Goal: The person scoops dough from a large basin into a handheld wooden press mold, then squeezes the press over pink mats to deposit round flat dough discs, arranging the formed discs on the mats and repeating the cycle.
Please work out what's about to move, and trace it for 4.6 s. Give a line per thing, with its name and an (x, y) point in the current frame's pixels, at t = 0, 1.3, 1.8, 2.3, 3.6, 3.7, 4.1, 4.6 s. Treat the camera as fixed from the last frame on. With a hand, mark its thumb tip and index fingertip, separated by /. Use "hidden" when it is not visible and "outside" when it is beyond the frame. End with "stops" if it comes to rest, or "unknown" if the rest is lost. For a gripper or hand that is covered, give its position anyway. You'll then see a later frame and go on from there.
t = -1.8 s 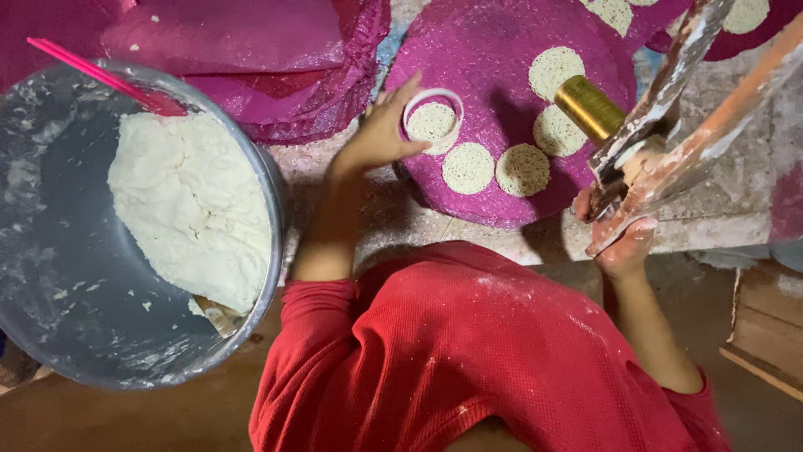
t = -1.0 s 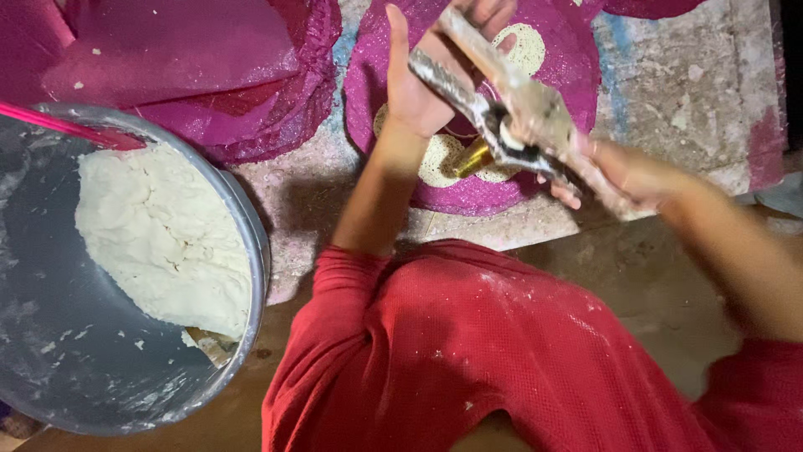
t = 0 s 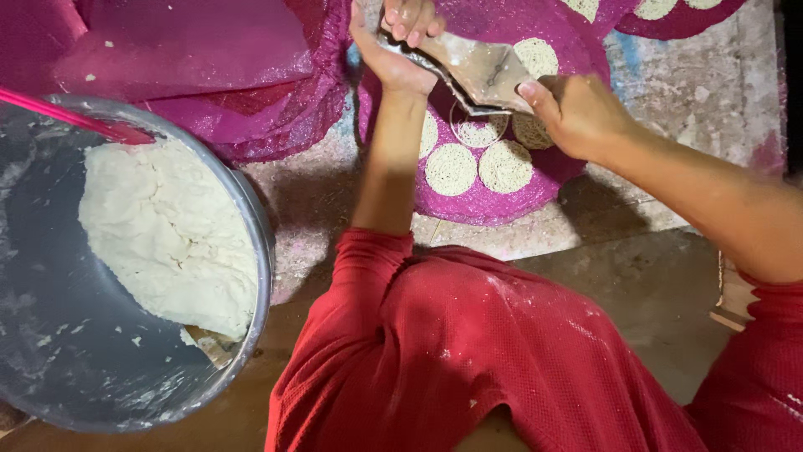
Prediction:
wooden dough press with brass barrel: (479, 78) (606, 93) (653, 118) (417, 337) outside outside outside (71, 344)
small plastic ring mold: (479, 122) (477, 116) (435, 69) (391, 63) stops
flat wooden dough spatula: (211, 345) (211, 345) (211, 345) (211, 345) hidden hidden hidden (57, 298)
left hand: outside/(389, 26) (472, 149)/(468, 62) (470, 121)/outside (397, 290)/(394, 286) (10, 367)/outside (17, 363)/outside (20, 362)/outside (91, 332)/outside
right hand: (526, 88)/(545, 114) (645, 140)/(609, 142) (649, 189)/(621, 180) (461, 343)/(438, 263) (173, 277)/(183, 271) (154, 278)/(164, 272) (197, 261)/(203, 255) (112, 245)/(125, 221)

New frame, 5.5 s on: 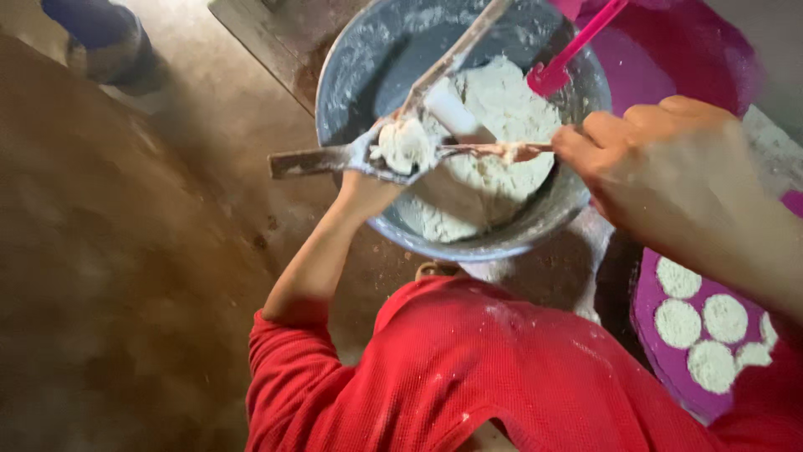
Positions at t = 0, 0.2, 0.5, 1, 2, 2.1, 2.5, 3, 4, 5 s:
wooden dough press with brass barrel: (404, 141) (440, 158) (411, 156) (372, 130) (386, 122) (473, 174) (557, 327) (658, 381) (685, 370) (722, 301)
flat wooden dough spatula: (499, 151) (486, 167) (486, 164) (477, 131) (417, 222) (413, 228) (399, 249) stops
left hand: (437, 170)/(430, 127) (457, 181)/(453, 151) (436, 173)/(426, 121) (406, 140)/(395, 108) (403, 151)/(410, 143) (460, 218)/(480, 198) (532, 345)/(558, 321) (630, 394)/(659, 379) (689, 229)/(771, 267) (704, 195)/(708, 221)
right hand: (594, 162)/(583, 161) (562, 161)/(551, 156) (549, 158)/(540, 155) (523, 160)/(520, 147) (491, 181)/(488, 135) (581, 182)/(584, 103) (611, 411)/(647, 386) outside/(679, 419) (723, 431)/(650, 427) (752, 344)/(726, 380)

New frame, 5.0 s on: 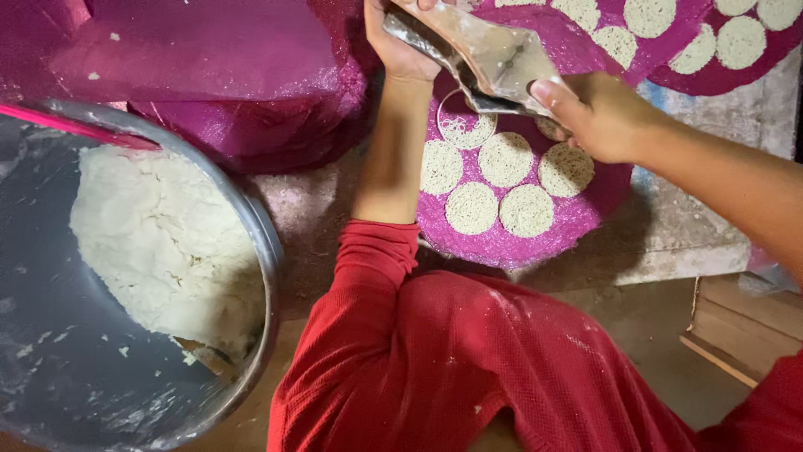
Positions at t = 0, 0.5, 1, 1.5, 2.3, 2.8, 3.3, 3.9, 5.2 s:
wooden dough press with brass barrel: (489, 69) (492, 75) (479, 60) (641, 82) (724, 141) (660, 137) (736, 177) (746, 215) (484, 135)
small plastic ring mold: (467, 119) (467, 119) (467, 119) (467, 112) (474, 211) stops
round pink mat: (512, 141) (512, 141) (512, 141) (512, 141) (512, 128) (496, 140) (487, 134) (545, 161) (545, 161)
right hand: (540, 86)/(558, 127) (543, 83)/(558, 136) (535, 82)/(544, 117) (680, 150)/(618, 145) (749, 216)/(682, 180) (701, 211)/(636, 176) (727, 249)/(694, 194) (739, 283)/(724, 225) (540, 130)/(554, 175)

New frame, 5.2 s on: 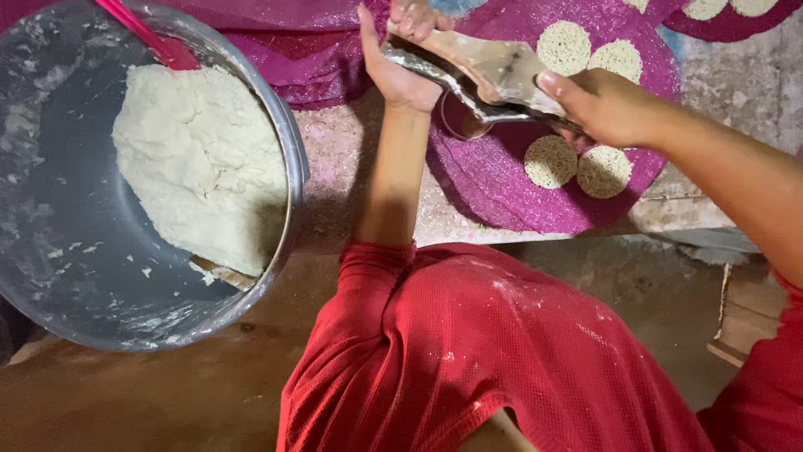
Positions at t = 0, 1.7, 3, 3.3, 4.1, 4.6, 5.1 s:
wooden dough press with brass barrel: (492, 82) (487, 50) (653, 114) (669, 141) (434, 233) (309, 308) (114, 215)
small plastic ring mold: (467, 113) (467, 113) (461, 109) (484, 134) (474, 119) stops
left hand: (356, 4)/(394, 24) outside (467, 142)/(449, 61) (483, 169)/(464, 88) (473, 237)/(480, 150) (283, 276)/(294, 244) (110, 274)/(130, 235)
right hand: (547, 77)/(562, 130) (542, 56)/(552, 101) (670, 163)/(620, 164) (686, 186)/(639, 179) (516, 255)/(532, 204) (331, 275)/(333, 247) (117, 44)/(83, 57)

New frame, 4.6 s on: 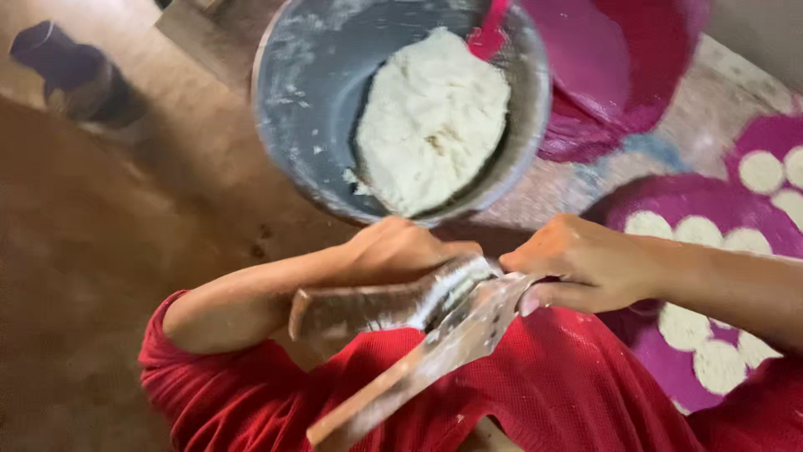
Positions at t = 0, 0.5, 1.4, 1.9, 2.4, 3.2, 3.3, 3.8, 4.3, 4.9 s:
wooden dough press with brass barrel: (458, 311) (380, 138) (304, 120) (320, 97) (382, 128) (353, 127) (357, 112) (320, 85) (319, 68) (526, 183)
flat wooden dough spatula: (360, 186) hidden hidden (441, 118) (414, 113) (356, 102) (351, 105) (363, 102) (365, 89) (354, 210)
left hand: (448, 271)/(472, 257) (336, 168)/(364, 155) (337, 121)/(297, 91) (340, 101)/(319, 74) (404, 145)/(398, 116) (371, 120)/(362, 95) (378, 127)/(367, 95) (335, 81)/(290, 37) (334, 70)/(270, 14) (485, 231)/(505, 207)
right hand: (526, 307)/(525, 288) (508, 61)/(488, 53) (393, 156)/(401, 158) (486, 116)/(477, 112) (423, 130)/(415, 120) (442, 96)/(432, 86) (414, 107)/(409, 97) (398, 117)/(376, 82) (410, 119)/(393, 91) (660, 156)/(585, 92)

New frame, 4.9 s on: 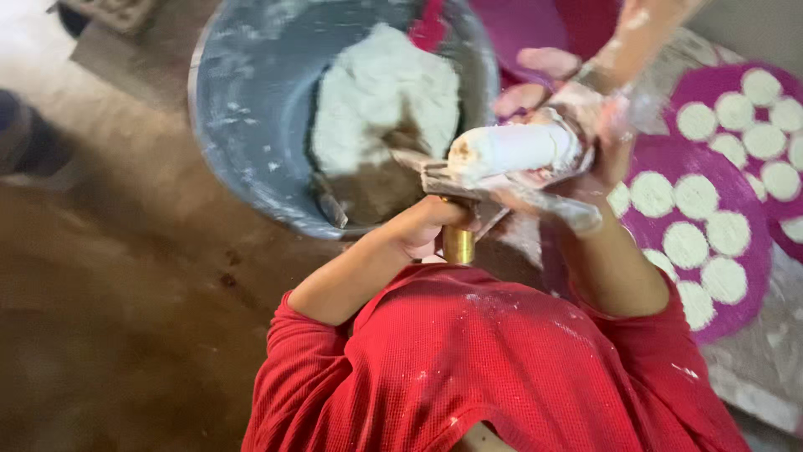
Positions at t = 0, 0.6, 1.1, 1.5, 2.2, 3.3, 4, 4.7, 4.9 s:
wooden dough press with brass barrel: (502, 169) (658, 324) (718, 314) (657, 271) (653, 258) (638, 240) (776, 306) (487, 128) (487, 128)
small plastic ring mold: (614, 238) (614, 238) (614, 238) (614, 238) (614, 238) (614, 238) (592, 244) (487, 253) (463, 255)
round pink mat: (671, 236) (671, 236) (671, 236) (671, 236) (671, 236) (671, 236) (671, 236) (671, 236) (663, 269)
left hand: (468, 224)/(483, 196) (606, 332)/(626, 305) (608, 223)/(701, 219) (569, 156)/(593, 181) (573, 154)/(585, 178) (578, 148)/(599, 165) (553, 276)/(590, 204) (481, 245)/(498, 217) (538, 214)/(558, 199)
right hand: (632, 122)/(545, 69) (668, 372)/(684, 322) (740, 354)/(666, 376) (679, 294)/(658, 340) (676, 287)/(667, 320) (664, 290)/(636, 296) (736, 349)/(697, 323) (593, 184)/(596, 172) (728, 280)/(746, 270)

